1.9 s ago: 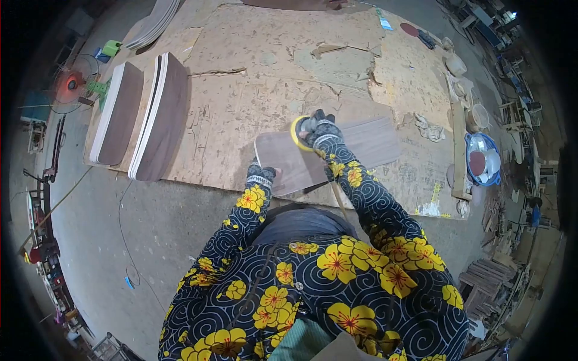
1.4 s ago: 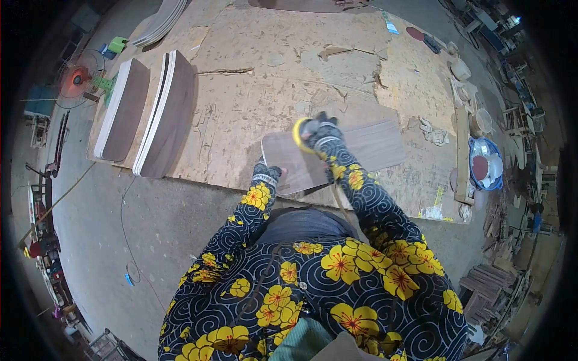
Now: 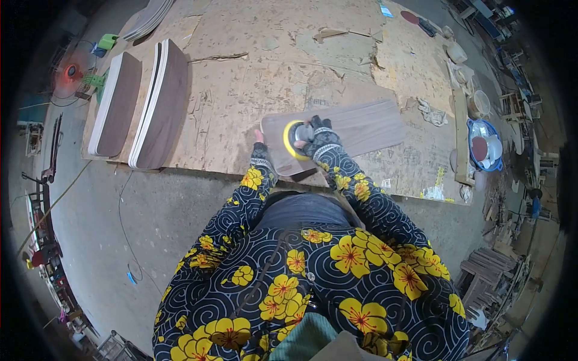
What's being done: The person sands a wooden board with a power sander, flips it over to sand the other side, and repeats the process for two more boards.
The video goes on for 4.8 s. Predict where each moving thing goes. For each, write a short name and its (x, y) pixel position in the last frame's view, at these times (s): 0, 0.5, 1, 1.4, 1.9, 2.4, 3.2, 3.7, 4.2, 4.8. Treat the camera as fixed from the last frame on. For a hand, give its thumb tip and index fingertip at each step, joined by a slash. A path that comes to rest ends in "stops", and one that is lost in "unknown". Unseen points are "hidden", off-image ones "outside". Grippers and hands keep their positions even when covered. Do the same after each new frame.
power sander with yellow pad: (301, 139) (359, 140) (328, 152) (325, 151) (318, 154) (319, 152) (360, 128) (386, 113) (381, 118) (387, 108)
right hand: (298, 147)/(308, 124) (355, 142)/(367, 126) (325, 158)/(335, 141) (323, 158)/(333, 138) (318, 162)/(322, 144) (317, 161)/(324, 141) (356, 128)/(368, 116) (382, 110)/(388, 101) (377, 112)/(381, 104) (386, 105)/(389, 98)

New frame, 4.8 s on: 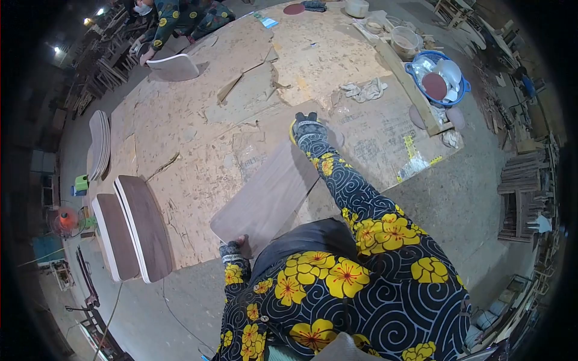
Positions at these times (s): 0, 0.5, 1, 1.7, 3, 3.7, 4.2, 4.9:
brown wooden board with rounded corners: (276, 184) (277, 183) (274, 187) (281, 184) (276, 188) (275, 186) (276, 186) (256, 207)
power sander with yellow pad: (303, 130) (326, 139) (314, 140) (260, 174) (291, 148) (318, 145) (305, 163) (305, 159)
left hand: (240, 237)/(236, 235) (240, 236)/(235, 234) (241, 236)/(234, 233) (243, 235)/(234, 234) (235, 225)/(229, 226) (229, 219)/(229, 224) (238, 229)/(228, 223) (210, 254)/(195, 252)
right hand: (299, 128)/(300, 118) (322, 140)/(323, 131) (310, 147)/(312, 131) (258, 178)/(256, 165) (285, 149)/(290, 133) (314, 142)/(319, 130) (301, 165)/(305, 150) (302, 160)/(302, 147)

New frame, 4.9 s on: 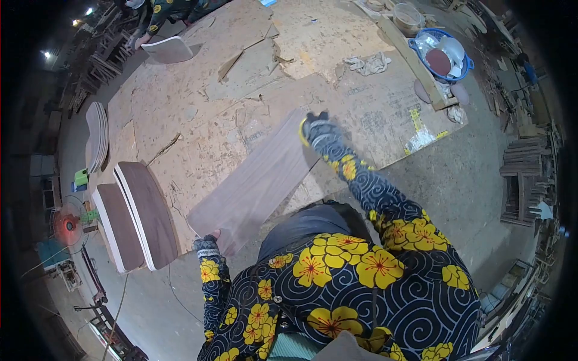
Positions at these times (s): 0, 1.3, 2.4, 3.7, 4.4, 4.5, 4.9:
power sander with yellow pad: (312, 130) (279, 135) (264, 157) (258, 154) (255, 176) (284, 151) (280, 172)
left hand: (217, 233)/(201, 233) (228, 235)/(217, 229) (226, 230)/(217, 225) (225, 228)/(215, 222) (225, 225)/(214, 218) (223, 223)/(212, 216) (220, 215)/(211, 209)
right hand: (309, 131)/(309, 118) (272, 138)/(273, 123) (258, 158)/(260, 141) (250, 150)/(255, 136) (256, 182)/(251, 159) (281, 156)/(280, 134) (279, 179)/(280, 157)

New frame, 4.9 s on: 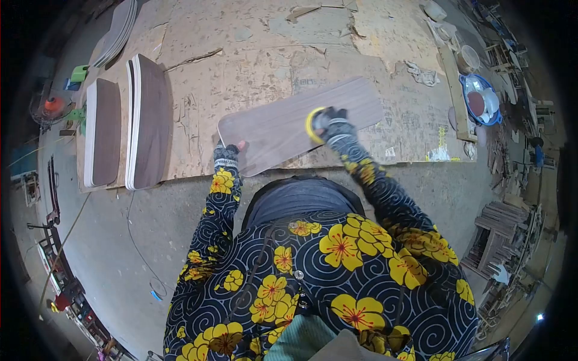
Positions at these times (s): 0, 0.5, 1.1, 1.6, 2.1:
brown wooden board with rounded corners: (301, 123) (300, 122) (304, 119) (330, 94) (349, 99)
power sander with yellow pad: (321, 125) (335, 124) (380, 109) (434, 131) (453, 151)
left hand: (242, 143)/(231, 135) (242, 139)/(230, 133) (239, 140)/(225, 130) (296, 156)/(279, 148) (378, 162)/(368, 153)
right hand: (318, 130)/(326, 111) (330, 129)/(340, 112) (377, 109)/(382, 99) (433, 132)/(446, 129) (453, 155)/(466, 155)

